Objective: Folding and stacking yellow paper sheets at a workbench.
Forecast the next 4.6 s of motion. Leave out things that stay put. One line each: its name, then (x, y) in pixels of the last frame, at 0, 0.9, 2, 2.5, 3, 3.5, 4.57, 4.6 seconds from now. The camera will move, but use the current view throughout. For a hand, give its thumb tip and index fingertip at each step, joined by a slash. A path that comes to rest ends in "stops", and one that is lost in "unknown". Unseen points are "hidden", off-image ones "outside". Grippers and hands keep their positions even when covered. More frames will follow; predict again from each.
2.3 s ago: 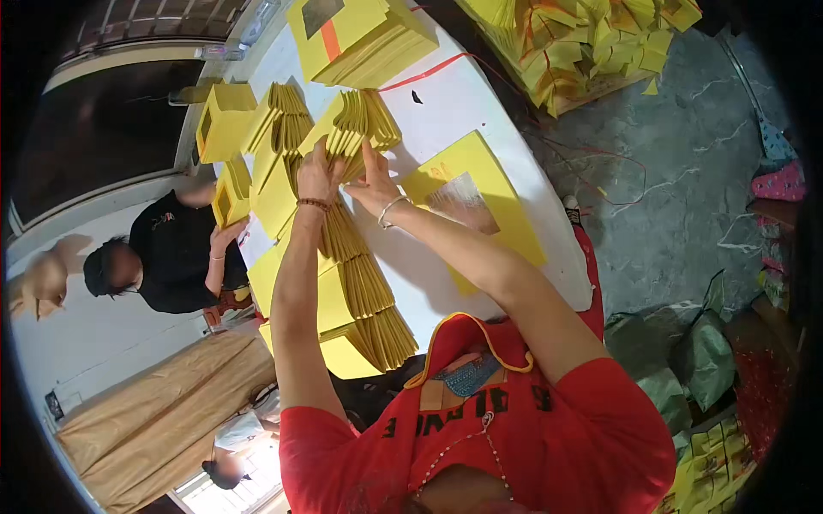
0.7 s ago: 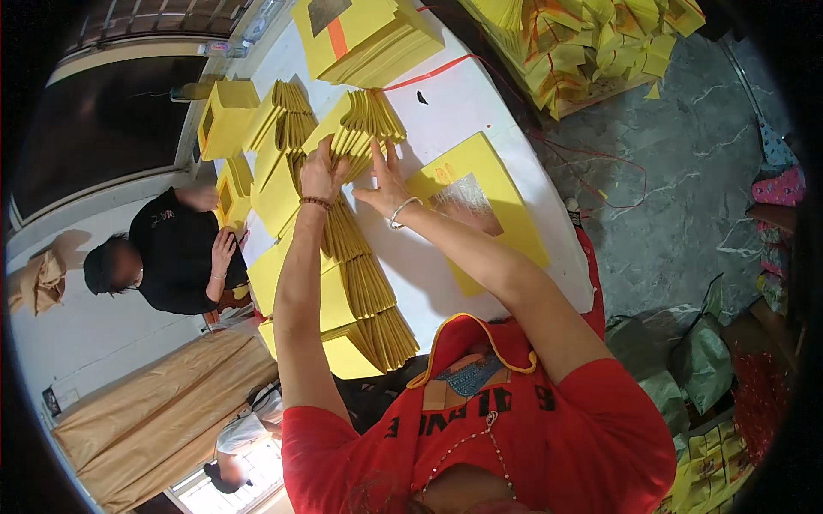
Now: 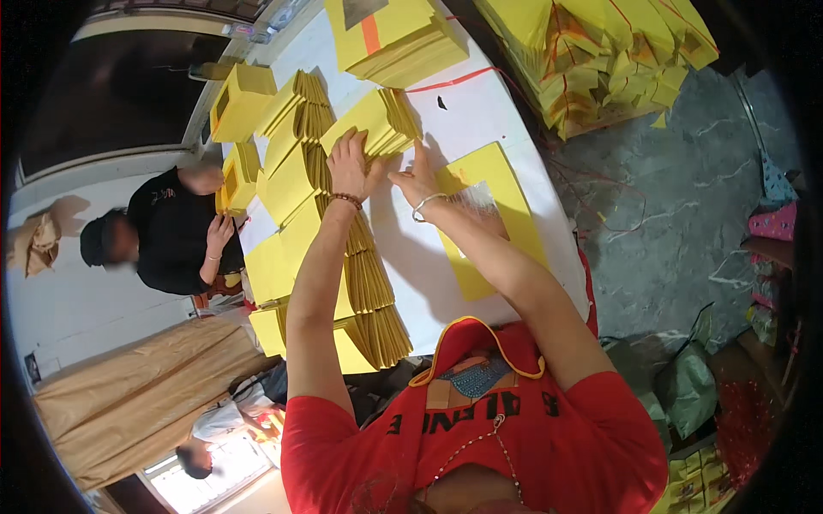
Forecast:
left hand: (379, 161)/(364, 131) (385, 156)/(375, 124) (378, 161)/(358, 130) (495, 292)/(494, 272) (490, 282)/(487, 277) (487, 274)/(483, 270) (477, 255)/(480, 259) (477, 255)/(481, 259)
right hand: (388, 177)/(416, 141) (389, 145)/(391, 113) (524, 203)/(516, 178) (522, 227)/(515, 221) (530, 204)/(520, 207) (530, 204)/(519, 206) (527, 237)/(517, 220) (526, 238)/(517, 221)

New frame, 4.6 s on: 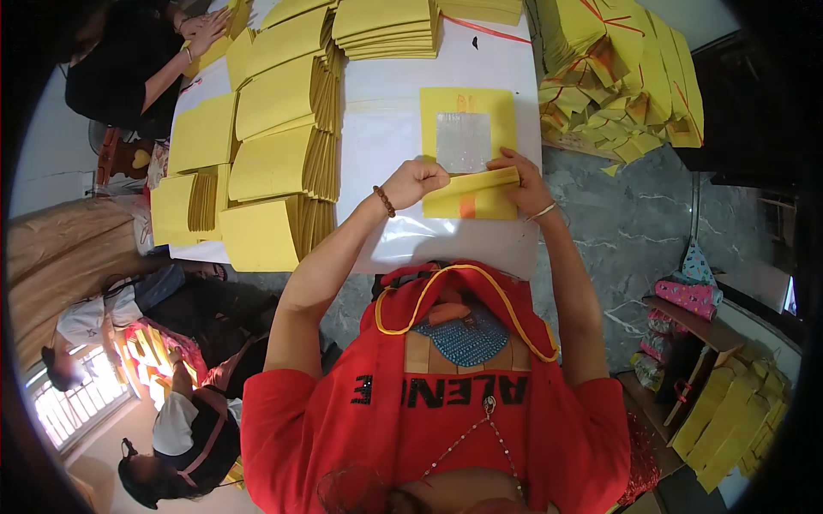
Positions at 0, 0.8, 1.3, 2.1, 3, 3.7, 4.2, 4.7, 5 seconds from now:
yellow paper sheet with silver foil: (467, 148) (467, 148) (468, 145) (469, 147) (473, 168) stops
left hand: (446, 179)/(446, 185) (444, 185)/(449, 188) (411, 172)/(427, 151) (430, 183)/(443, 158) (435, 169)/(425, 172) (428, 170)/(420, 166) (457, 171)/(459, 146) (487, 189)/(490, 154) (478, 188)/(487, 158)
right hand: (495, 184)/(492, 165) (494, 185)/(491, 167) (497, 182)/(494, 165) (501, 182)/(497, 163) (500, 188)/(510, 165) (499, 179)/(505, 167) (499, 178)/(505, 167) (500, 181)/(510, 164) (460, 189)/(467, 152)

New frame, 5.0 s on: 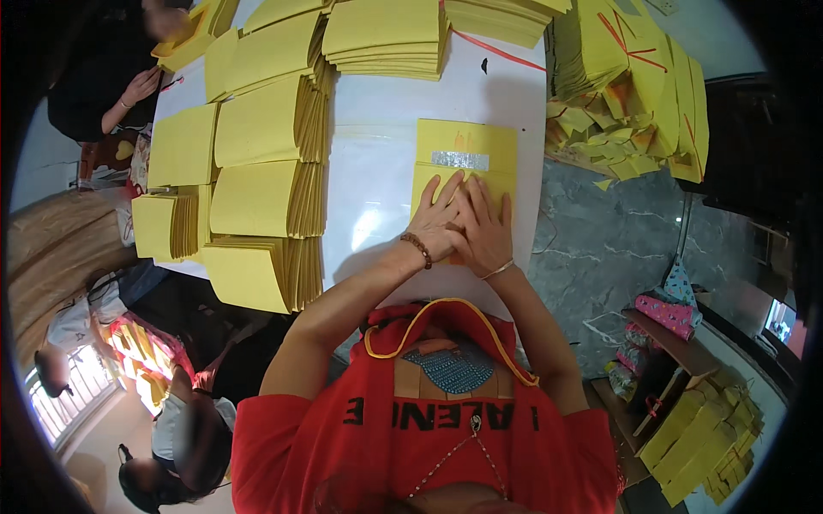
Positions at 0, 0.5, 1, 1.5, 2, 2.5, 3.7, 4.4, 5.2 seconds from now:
yellow paper sheet with silver foil: (463, 204) (462, 208) (463, 203) (463, 203) (462, 207) (389, 112) (382, 112) (386, 118) (382, 120)
left hand: (469, 227)/(481, 195) (448, 203)/(447, 171) (457, 223)/(447, 176) (458, 239)/(467, 201) (459, 221)/(469, 196) (394, 129)/(401, 106) (381, 139)/(390, 113) (409, 133)/(387, 110) (429, 193)/(434, 178)
right hand: (451, 231)/(462, 192) (446, 224)/(467, 183) (456, 237)/(471, 188) (465, 229)/(479, 183) (536, 198)/(540, 177) (505, 216)/(511, 197) (508, 216)/(528, 186) (507, 221)/(522, 192) (507, 247)/(517, 224)

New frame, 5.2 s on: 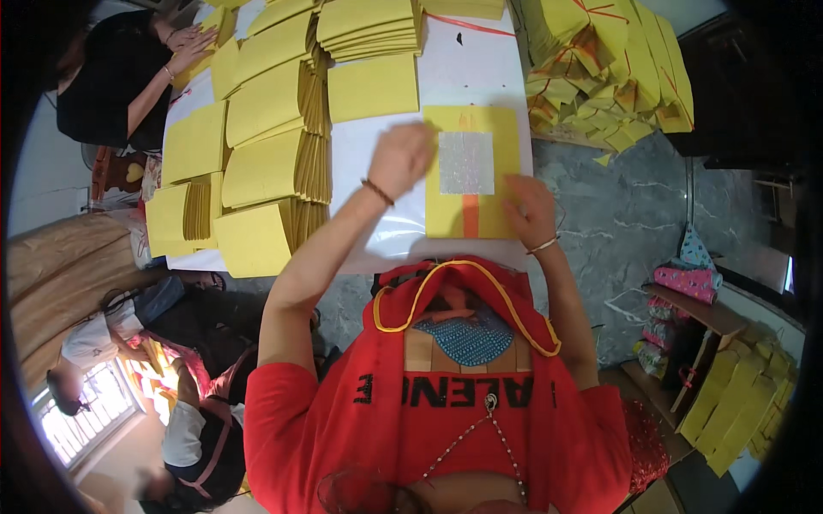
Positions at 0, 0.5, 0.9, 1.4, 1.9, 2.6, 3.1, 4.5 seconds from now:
left hand: (425, 152)/(429, 137) (449, 230)/(453, 220) (448, 208)/(445, 207) (445, 235)/(459, 227) (450, 240)/(467, 226) (450, 221)/(452, 216) (446, 219)/(447, 216) (446, 227)/(454, 218)
right hand: (509, 197)/(514, 172) (512, 195)/(502, 190) (506, 211)/(501, 192) (508, 227)/(505, 195) (512, 225)/(511, 191) (524, 213)/(518, 186) (518, 223)/(520, 183) (527, 197)/(528, 176)

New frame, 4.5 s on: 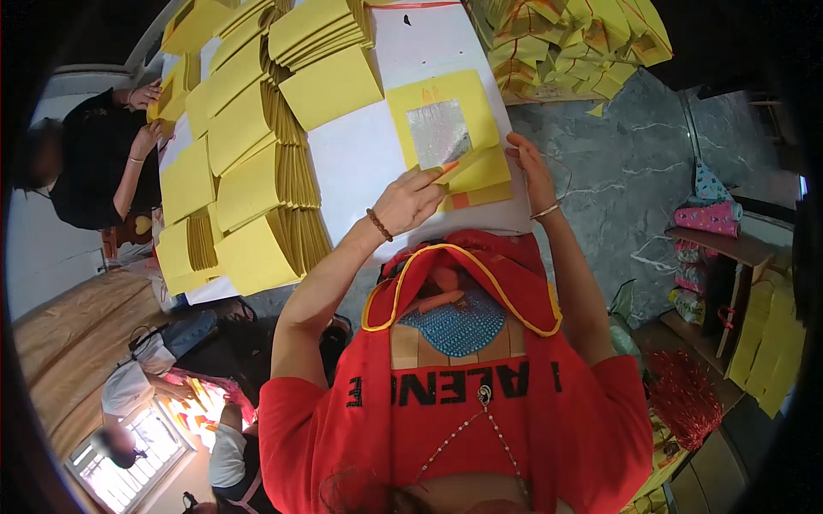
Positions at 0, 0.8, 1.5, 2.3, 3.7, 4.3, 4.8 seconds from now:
yellow paper sheet with silver foil: (444, 136) (447, 137) (446, 138) (456, 159) (452, 151) stops
left hand: (437, 204)/(443, 193) (435, 225)/(437, 183) (430, 178)/(417, 143) (427, 186)/(426, 177) (415, 165)/(397, 145) (416, 166)/(406, 152) (415, 168)/(407, 152)
right hand: (513, 155)/(511, 135) (487, 160)/(486, 136) (491, 163)/(489, 146) (491, 185)/(492, 173) (482, 157)/(489, 140) stops

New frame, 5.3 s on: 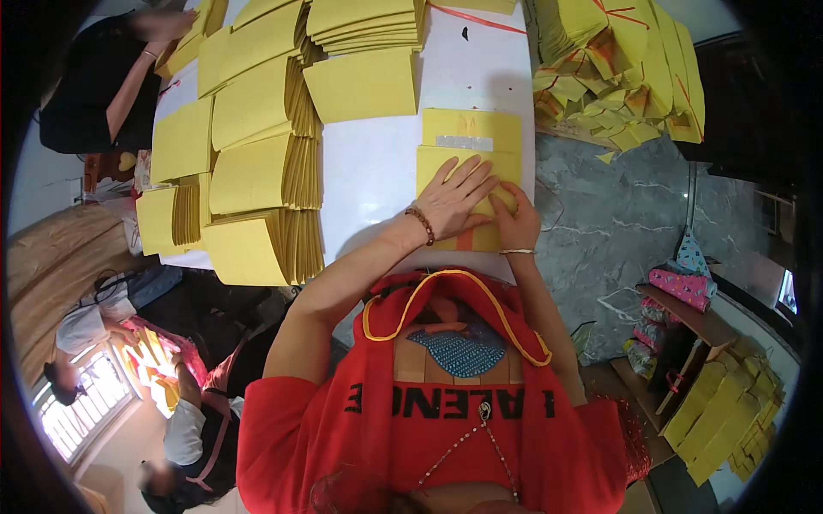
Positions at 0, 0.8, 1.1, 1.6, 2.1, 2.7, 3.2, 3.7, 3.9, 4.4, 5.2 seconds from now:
yellow paper sheet with silver foil: (467, 184) (465, 184) (467, 185) (468, 187) (463, 186) (362, 121) (368, 86) stops
left hand: (484, 219)/(494, 180) (471, 197)/(479, 166) (461, 183)/(457, 144) (467, 223)/(471, 182) (468, 216)/(483, 189) (370, 131)/(379, 101) (369, 108)/(382, 74) (388, 115)/(395, 81) (384, 113)/(395, 84) (391, 111)/(397, 81) (446, 246)/(455, 226)
right hand: (494, 198)/(505, 183) (463, 204)/(483, 166) (448, 209)/(464, 168) (474, 212)/(484, 176) (502, 189)/(504, 161) (523, 193)/(523, 169) (520, 194)/(518, 174) (511, 195)/(512, 179) (506, 196)/(512, 177) (503, 214)/(507, 194) (504, 204)/(498, 196)

